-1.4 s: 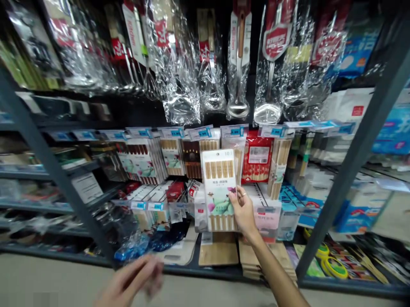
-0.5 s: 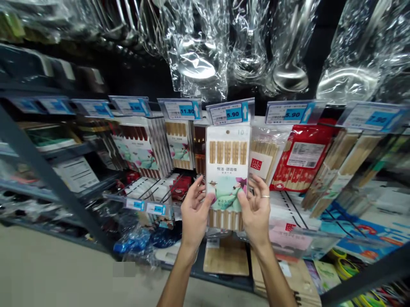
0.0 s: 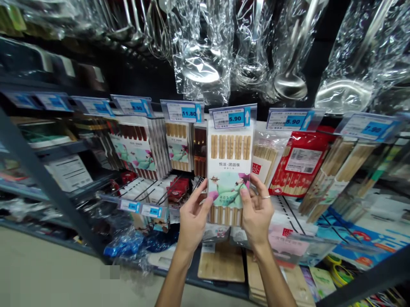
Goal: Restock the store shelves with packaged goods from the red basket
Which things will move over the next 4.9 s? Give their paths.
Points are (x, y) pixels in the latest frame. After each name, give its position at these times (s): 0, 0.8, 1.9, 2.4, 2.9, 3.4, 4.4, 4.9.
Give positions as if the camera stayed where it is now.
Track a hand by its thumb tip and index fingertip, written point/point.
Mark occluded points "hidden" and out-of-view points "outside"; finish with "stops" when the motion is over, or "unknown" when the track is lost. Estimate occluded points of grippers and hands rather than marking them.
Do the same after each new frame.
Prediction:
white pack of light bamboo chopsticks: (229, 176) (231, 178) (229, 174) (229, 164) (232, 153) (229, 157) stops
left hand: (213, 197)/(207, 179) (216, 202)/(206, 178) (216, 195)/(208, 177) (216, 189)/(211, 172) (218, 182)/(214, 166) (219, 144)/(223, 144) outside unknown
right hand: (243, 190)/(250, 175) (246, 188)/(253, 173) (242, 188)/(250, 169) (239, 186)/(246, 167) (235, 185)/(243, 167) (255, 149)/(250, 146) outside/(216, 306) outside

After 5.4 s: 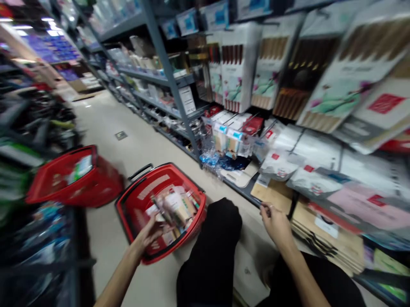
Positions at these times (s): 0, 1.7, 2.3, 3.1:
right hand: (263, 207)/(261, 205) (297, 177)/(297, 173) stops

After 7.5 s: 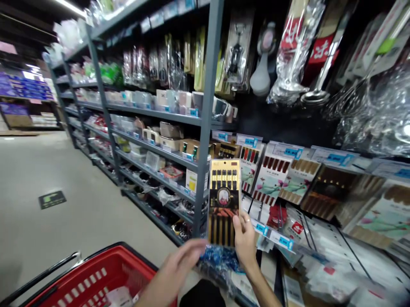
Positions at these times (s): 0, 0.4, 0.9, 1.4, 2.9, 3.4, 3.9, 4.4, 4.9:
gold pack of black chopsticks: (224, 202) (224, 176) (222, 170) (223, 163) stops
white and blue bag of bamboo skewers: hidden hidden hidden hidden outside outside (138, 306) (257, 265) (244, 270)
left hand: (204, 228)/(205, 221) (213, 192)/(213, 189) (207, 185)/(208, 185) (211, 197)/(211, 194) outside unknown
right hand: (236, 217)/(234, 211) (232, 186)/(231, 183) (227, 178)/(227, 177) (229, 176)/(230, 176) outside outside outside (266, 262)/(262, 255) (249, 263)/(244, 260)

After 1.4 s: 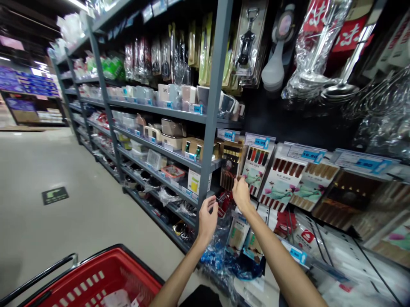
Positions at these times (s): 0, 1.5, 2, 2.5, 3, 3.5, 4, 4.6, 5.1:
white and blue bag of bamboo skewers: hidden outside outside outside (267, 284) (251, 287) (258, 253) (264, 250) (262, 251)
left hand: (216, 202)/(216, 197) outside unknown
right hand: (236, 179)/(236, 179) outside outside outside (278, 281)/(272, 271) (258, 278)/(251, 274) (266, 239)/(263, 237) (270, 234)/(268, 231) (267, 234)/(265, 228)

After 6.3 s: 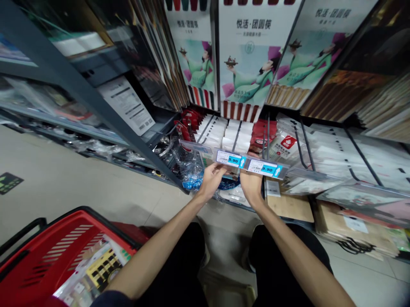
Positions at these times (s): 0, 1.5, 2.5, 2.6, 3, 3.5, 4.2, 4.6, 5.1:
white and blue bag of bamboo skewers: hidden hidden (80, 279) (82, 271) (94, 204) (214, 203) (226, 197) (229, 179) (229, 176)
left hand: (228, 166)/(228, 163) (100, 288)/(96, 302) (96, 285)/(95, 297) unknown
right hand: (239, 159)/(238, 154) (193, 203)/(194, 204) (186, 224)/(184, 228) (185, 223)/(183, 228) (201, 196)/(190, 199) (219, 195)/(216, 191) (234, 176)/(232, 172) (237, 160)/(236, 153) (237, 157)/(237, 150)

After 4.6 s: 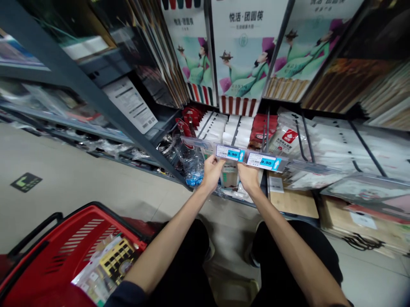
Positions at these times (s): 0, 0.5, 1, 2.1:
left hand: (229, 157)/(226, 155) (228, 153)/(226, 151) (231, 149)/(230, 148) (225, 158)/(226, 160)
right hand: (236, 155)/(236, 148) (236, 151)/(236, 144) (240, 147)/(239, 146) (241, 160)/(240, 166)

